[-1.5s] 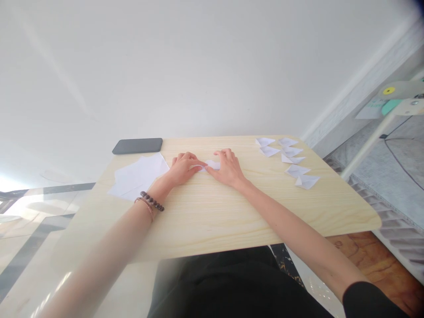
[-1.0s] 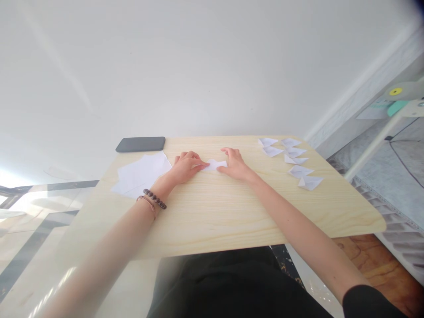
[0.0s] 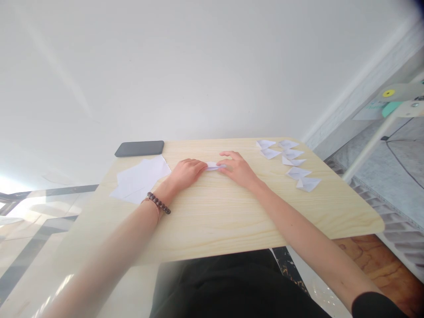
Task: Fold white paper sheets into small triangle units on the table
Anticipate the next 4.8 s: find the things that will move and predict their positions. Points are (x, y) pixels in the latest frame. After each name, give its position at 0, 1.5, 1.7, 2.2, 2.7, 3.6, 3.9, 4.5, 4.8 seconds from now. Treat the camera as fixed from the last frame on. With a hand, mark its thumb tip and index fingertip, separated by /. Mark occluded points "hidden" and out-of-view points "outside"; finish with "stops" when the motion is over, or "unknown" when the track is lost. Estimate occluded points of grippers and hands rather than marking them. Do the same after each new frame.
left hand: (206, 169)/(207, 169) (202, 167)/(204, 169) (201, 166)/(201, 167) (208, 170)/(210, 168) (204, 165)/(203, 165) (202, 167)/(199, 166) (202, 167)/(196, 167) (205, 171)/(204, 163) (207, 172)/(205, 161)
right hand: (220, 170)/(216, 165) (226, 162)/(224, 165) (226, 162)/(224, 164) (217, 168)/(215, 169) (220, 168)/(225, 169) (223, 166)/(226, 166) (222, 168)/(227, 167) (217, 172)/(217, 172) (218, 169)/(216, 159)

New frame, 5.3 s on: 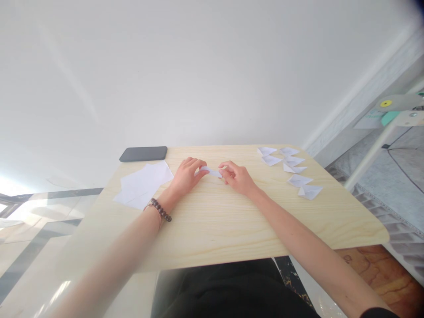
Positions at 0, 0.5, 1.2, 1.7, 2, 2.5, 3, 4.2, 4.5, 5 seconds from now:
folded white paper piece: (211, 171) (213, 172) (215, 171) (213, 170) (215, 171) (215, 171) (215, 166) (201, 181) (201, 184) (203, 186)
left hand: (207, 172)/(206, 169) (207, 172)/(207, 171) (211, 175)/(213, 172) (211, 172)/(210, 170) (213, 175)/(214, 173) (213, 175)/(213, 175) (206, 172)/(214, 163) (210, 172)/(210, 177) (211, 174)/(210, 178) (214, 179)/(212, 182)
right hand: (222, 172)/(219, 169) (221, 174)/(220, 176) (225, 168)/(221, 165) (221, 172)/(217, 168) (220, 174)/(217, 175) (218, 176)/(218, 177) (224, 170)/(219, 170) (219, 178)/(213, 177) (218, 180)/(215, 178) (219, 182)/(220, 188)

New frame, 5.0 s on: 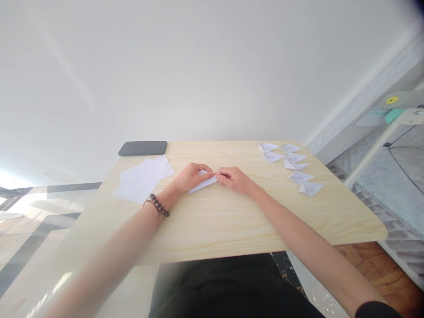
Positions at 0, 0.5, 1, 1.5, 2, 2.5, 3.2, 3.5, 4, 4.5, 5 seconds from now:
folded white paper piece: (203, 181) (204, 181) (204, 180) (205, 178) (205, 179) (205, 180) (216, 164) (215, 165) stops
left hand: (215, 174)/(212, 178) (214, 175)/(213, 178) (213, 173)/(212, 177) (213, 172)/(213, 174) (212, 174)/(212, 177) (212, 174)/(212, 177) (209, 167)/(207, 164) (210, 166)/(206, 164) (209, 166)/(208, 167) stops
right hand: (219, 178)/(220, 184) (218, 179)/(221, 184) (220, 181)/(218, 184) (220, 174)/(218, 179) (220, 178)/(220, 187) (221, 179)/(220, 186) (228, 165)/(225, 160) (225, 168)/(225, 165) (223, 169)/(220, 168) stops

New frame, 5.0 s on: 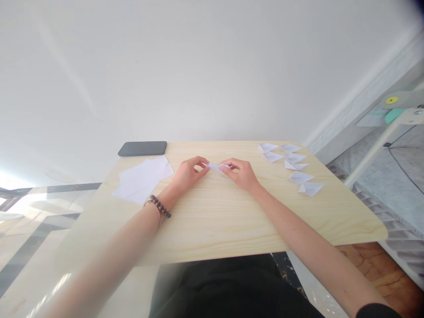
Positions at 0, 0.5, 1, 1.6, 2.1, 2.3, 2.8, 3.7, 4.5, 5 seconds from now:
left hand: (209, 169)/(210, 165) (211, 173)/(211, 171) (210, 172)/(213, 174) (213, 175)/(215, 176) (211, 170)/(213, 172) (211, 170)/(211, 163) (212, 171)/(210, 172) stops

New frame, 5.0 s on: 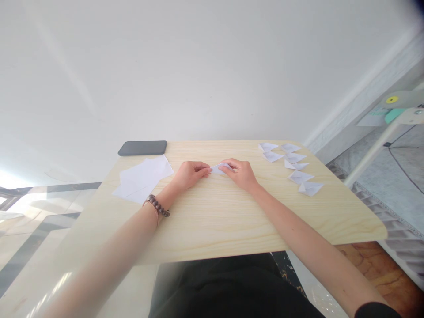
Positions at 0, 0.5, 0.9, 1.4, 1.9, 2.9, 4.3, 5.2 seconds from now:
left hand: (212, 170)/(211, 172) (212, 170)/(212, 174) (206, 164)/(205, 168) (210, 168)/(210, 173) (211, 169)/(208, 180) (210, 168)/(202, 186) (211, 166)/(211, 161) (216, 176)/(214, 166)
right hand: (222, 168)/(220, 166) (221, 169)/(220, 166) (225, 162)/(220, 165) (224, 165)/(221, 171) (227, 162)/(224, 170) (223, 167)/(225, 180) (222, 170)/(229, 178) (220, 175)/(219, 176)

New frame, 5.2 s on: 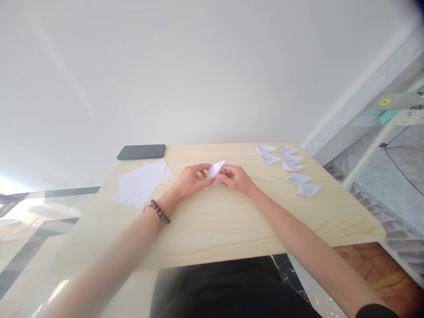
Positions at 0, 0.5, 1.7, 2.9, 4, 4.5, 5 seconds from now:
folded white paper piece: (215, 170) (219, 173) (210, 175) (210, 176) (213, 177) stops
left hand: (215, 179)/(213, 169) (211, 169)/(213, 165) (208, 165)/(213, 168) (208, 167)/(207, 167) (212, 171)/(213, 171) stops
right hand: (219, 177)/(218, 179) (221, 174)/(224, 178) (221, 173)/(216, 170) stops

